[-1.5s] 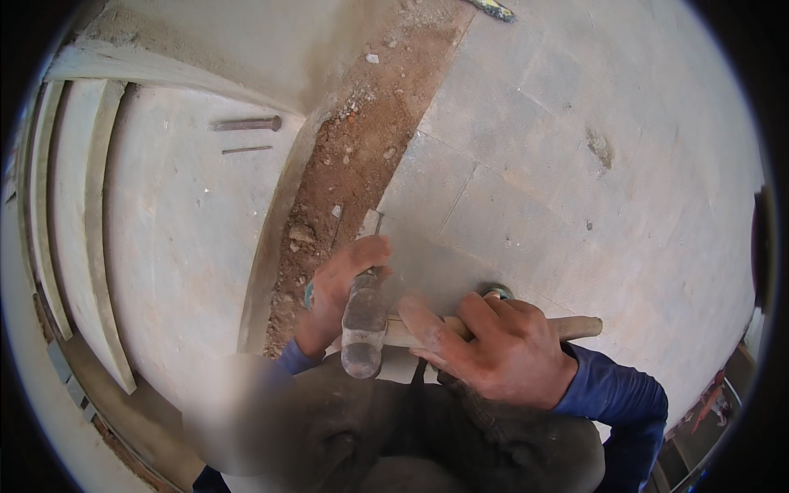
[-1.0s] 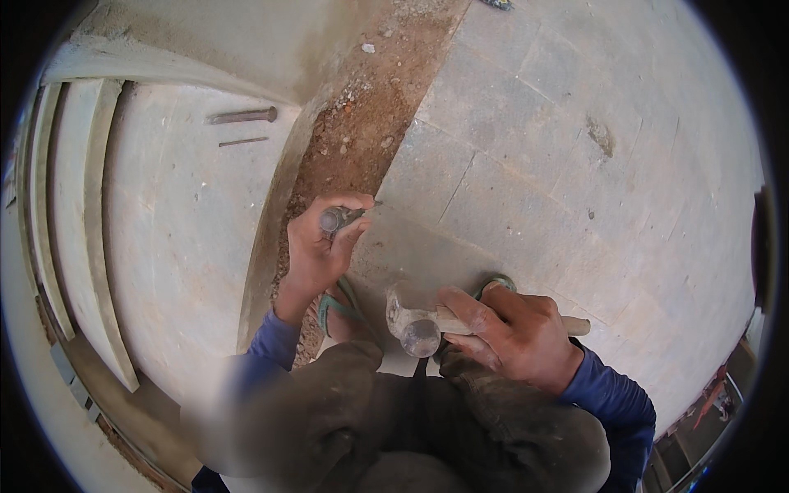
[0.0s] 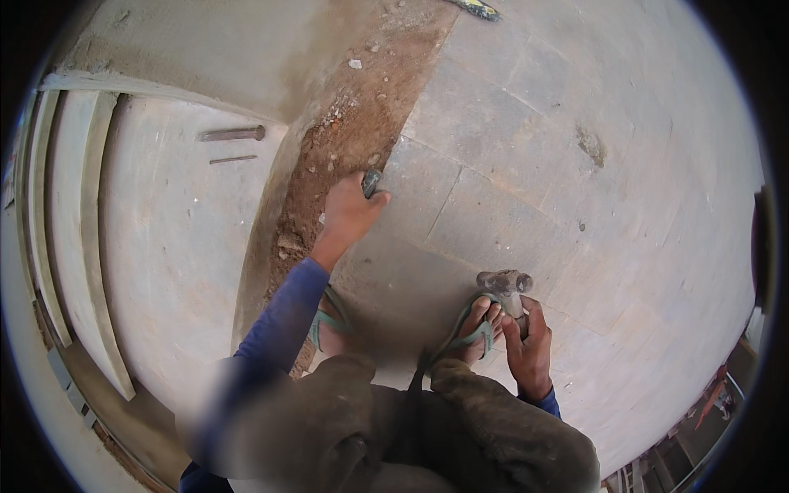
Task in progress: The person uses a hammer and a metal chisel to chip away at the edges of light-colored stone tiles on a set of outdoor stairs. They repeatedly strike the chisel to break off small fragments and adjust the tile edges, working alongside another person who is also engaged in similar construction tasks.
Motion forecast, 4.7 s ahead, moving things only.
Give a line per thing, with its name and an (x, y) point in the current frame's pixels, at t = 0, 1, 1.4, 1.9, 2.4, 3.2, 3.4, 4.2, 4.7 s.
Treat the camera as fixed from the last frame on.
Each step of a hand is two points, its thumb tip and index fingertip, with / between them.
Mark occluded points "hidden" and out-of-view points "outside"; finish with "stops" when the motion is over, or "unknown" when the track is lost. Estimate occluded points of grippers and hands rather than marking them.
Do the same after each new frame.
wooden-handled hammer: (512, 299) (428, 198) (427, 189) (428, 190) (432, 197) (437, 206) (421, 198) (462, 183) (429, 213)
green-handled screwdriver: (370, 185) (356, 203) (354, 206) (357, 202) (363, 202) (354, 204) (353, 202) (357, 201) (325, 225)
left hand: (388, 194)/(368, 191) (377, 209)/(358, 214) (377, 209)/(359, 213) (378, 207)/(360, 211) (380, 209)/(364, 208) (378, 203)/(359, 206) (377, 208)/(358, 211) (376, 207)/(358, 211) (344, 219)/(332, 224)
right hand: (506, 318)/(515, 300) (420, 219)/(433, 200) (424, 211)/(437, 190) (424, 211)/(440, 194) (423, 218)/(441, 199) (417, 223)/(435, 210) (424, 223)/(440, 209) (452, 205)/(468, 197) (426, 239)/(442, 220)

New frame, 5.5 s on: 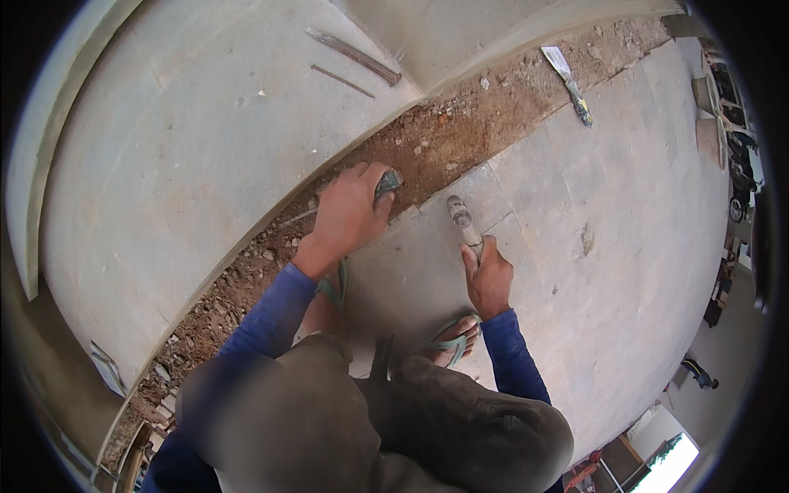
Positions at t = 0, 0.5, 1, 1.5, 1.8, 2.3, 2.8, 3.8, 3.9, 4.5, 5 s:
wooden-handled hammer: (467, 229) (494, 233) (533, 226) (515, 170) hidden hidden hidden hidden hidden hidden hidden
green-handled screwdriver: (364, 191) (270, 87) (266, 34) (303, 33) stops
thick metal chisel: (357, 57) (357, 57) (357, 57) (357, 57) (372, 63) (358, 17) (94, 176) (178, 244) (184, 342) (121, 447) (127, 447)
left hand: (389, 198)/(387, 177) (230, 68)/(234, 69) (262, 44)/(247, 60) (353, 43)/(351, 34) (364, 55)/(360, 54) (354, 34)/(340, 28) (127, 152)/(108, 160) (250, 76)/(279, 118) (246, 128)/(281, 153) (98, 290)/(133, 231) (80, 294)/(117, 240)
right hand: (460, 249)/(477, 245) (483, 249)/(495, 252) (527, 243)/(536, 249) (522, 214)/(527, 206) (499, 205)/(500, 194) (453, 199)/(449, 180) (409, 227)/(401, 207) (398, 240)/(394, 216) (400, 238)/(395, 214) (416, 232)/(413, 206) (438, 211)/(436, 188)

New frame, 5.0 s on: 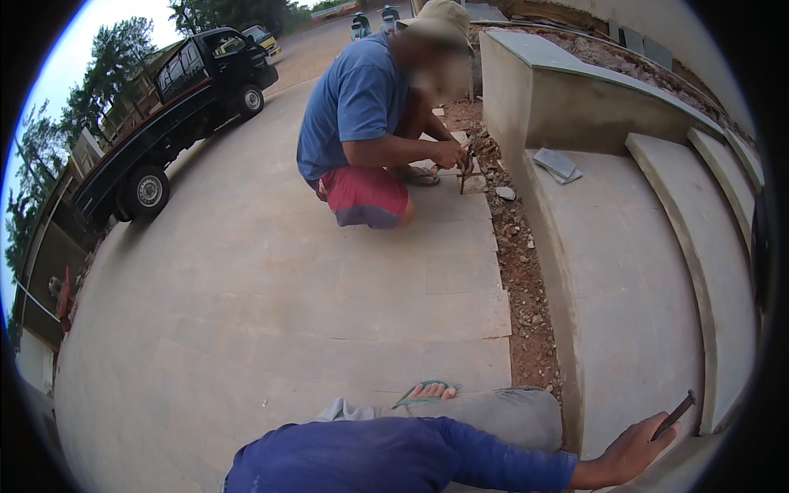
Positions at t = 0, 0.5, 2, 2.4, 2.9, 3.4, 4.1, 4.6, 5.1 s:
thick metal chisel: (667, 423) (662, 445) (618, 471) (580, 480) hidden hidden (558, 461) (527, 474) (528, 470)
left hand: (672, 429)/(663, 432) (662, 451)/(660, 442) (610, 488)/(629, 462) outside/(587, 476) (559, 492)/(566, 481) outside/(553, 492) (558, 470)/(557, 464) (536, 466)/(532, 464) (533, 472)/(533, 465)
right hand: outside (512, 491)/(518, 491) outside outside outside outside outside outside outside

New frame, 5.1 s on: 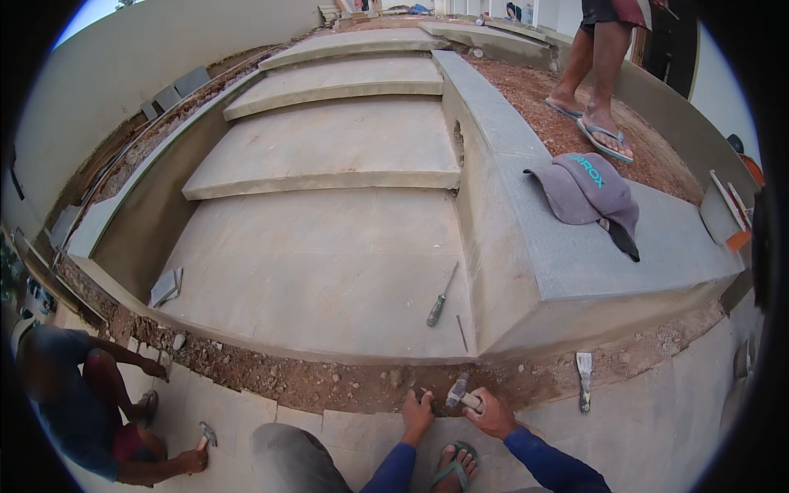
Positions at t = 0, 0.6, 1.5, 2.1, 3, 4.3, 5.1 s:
wooden-handled hammer: (469, 399) (403, 408) (469, 368) (454, 359) (433, 358) (424, 367) (392, 338)
thick metal chisel: (425, 398) (426, 398) (426, 397) (445, 392) (446, 401) stops
left hand: (429, 394)/(422, 393) (426, 388)/(422, 388) (430, 384)/(428, 381) (441, 379)/(438, 379) (448, 395)/(445, 400) stops
right hand: (465, 410)/(473, 397) (412, 423)/(410, 403) (472, 380)/(479, 362) (460, 369)/(461, 352) (441, 366)/(439, 353) (423, 365)/(425, 364) (412, 356)/(413, 350)

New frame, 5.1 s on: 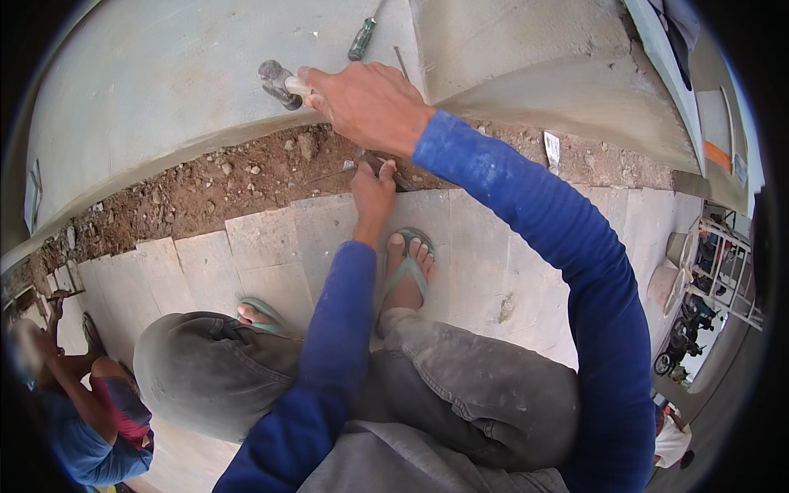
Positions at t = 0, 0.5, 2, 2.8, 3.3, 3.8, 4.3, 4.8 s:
wooden-handled hammer: (297, 86) (360, 124) (309, 93) (356, 125) (408, 117) (501, 136) (498, 149) (503, 161)
left hand: (393, 161)/(385, 164) (394, 161)/(386, 165) (391, 157)/(383, 160) (392, 165)/(383, 169) (378, 145)/(382, 153) (368, 147)/(380, 162) (377, 158)/(382, 165) (393, 146)/(391, 146)
right hand: (334, 109)/(334, 100) (356, 118)/(350, 100) (338, 116)/(337, 102) (356, 122)/(357, 116) (427, 138)/(420, 114) (510, 161)/(510, 124) (503, 169)/(505, 139) (508, 182)/(511, 148)

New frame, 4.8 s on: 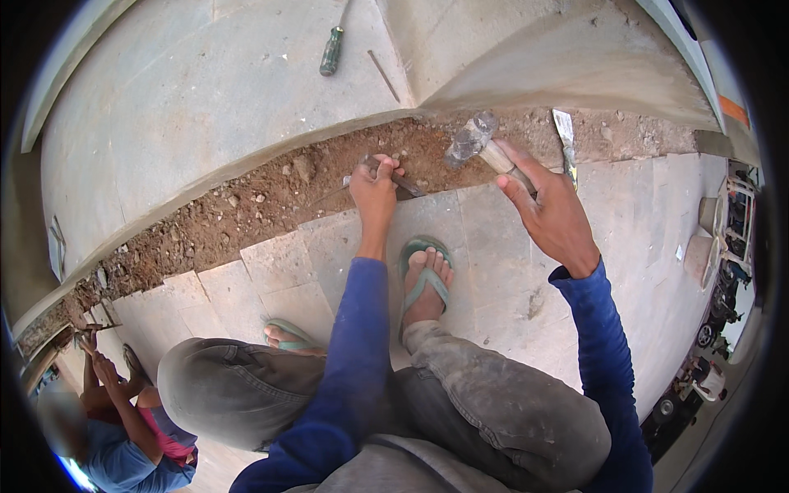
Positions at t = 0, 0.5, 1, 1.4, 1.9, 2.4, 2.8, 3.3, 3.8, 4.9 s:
wooden-handled hammer: (494, 155) (463, 149) (435, 142) (352, 121) (333, 133) (300, 98) (283, 72) (328, 126) (319, 121) (476, 165)
thick metal chisel: (392, 177) (366, 180) (364, 161) (362, 170) (366, 167) (362, 173) (363, 170) (366, 176) (361, 176) (362, 190)
left hand: (388, 153)/(387, 153) (361, 162)/(362, 162) (373, 147)/(375, 150) (371, 161)/(374, 168) (377, 165)/(378, 173) (374, 166)/(376, 176) (374, 166)/(376, 171) (380, 170)/(382, 171) (371, 171)/(373, 173) (355, 160)/(363, 183)
right hand: (502, 179)/(502, 139) (472, 175)/(469, 135) (452, 163)/(454, 135) (378, 137)/(362, 103) (343, 139)/(336, 115) (323, 113)/(314, 84) (316, 108)/(305, 86) (351, 147)/(338, 118) (331, 128)/(340, 104) (477, 185)/(489, 165)

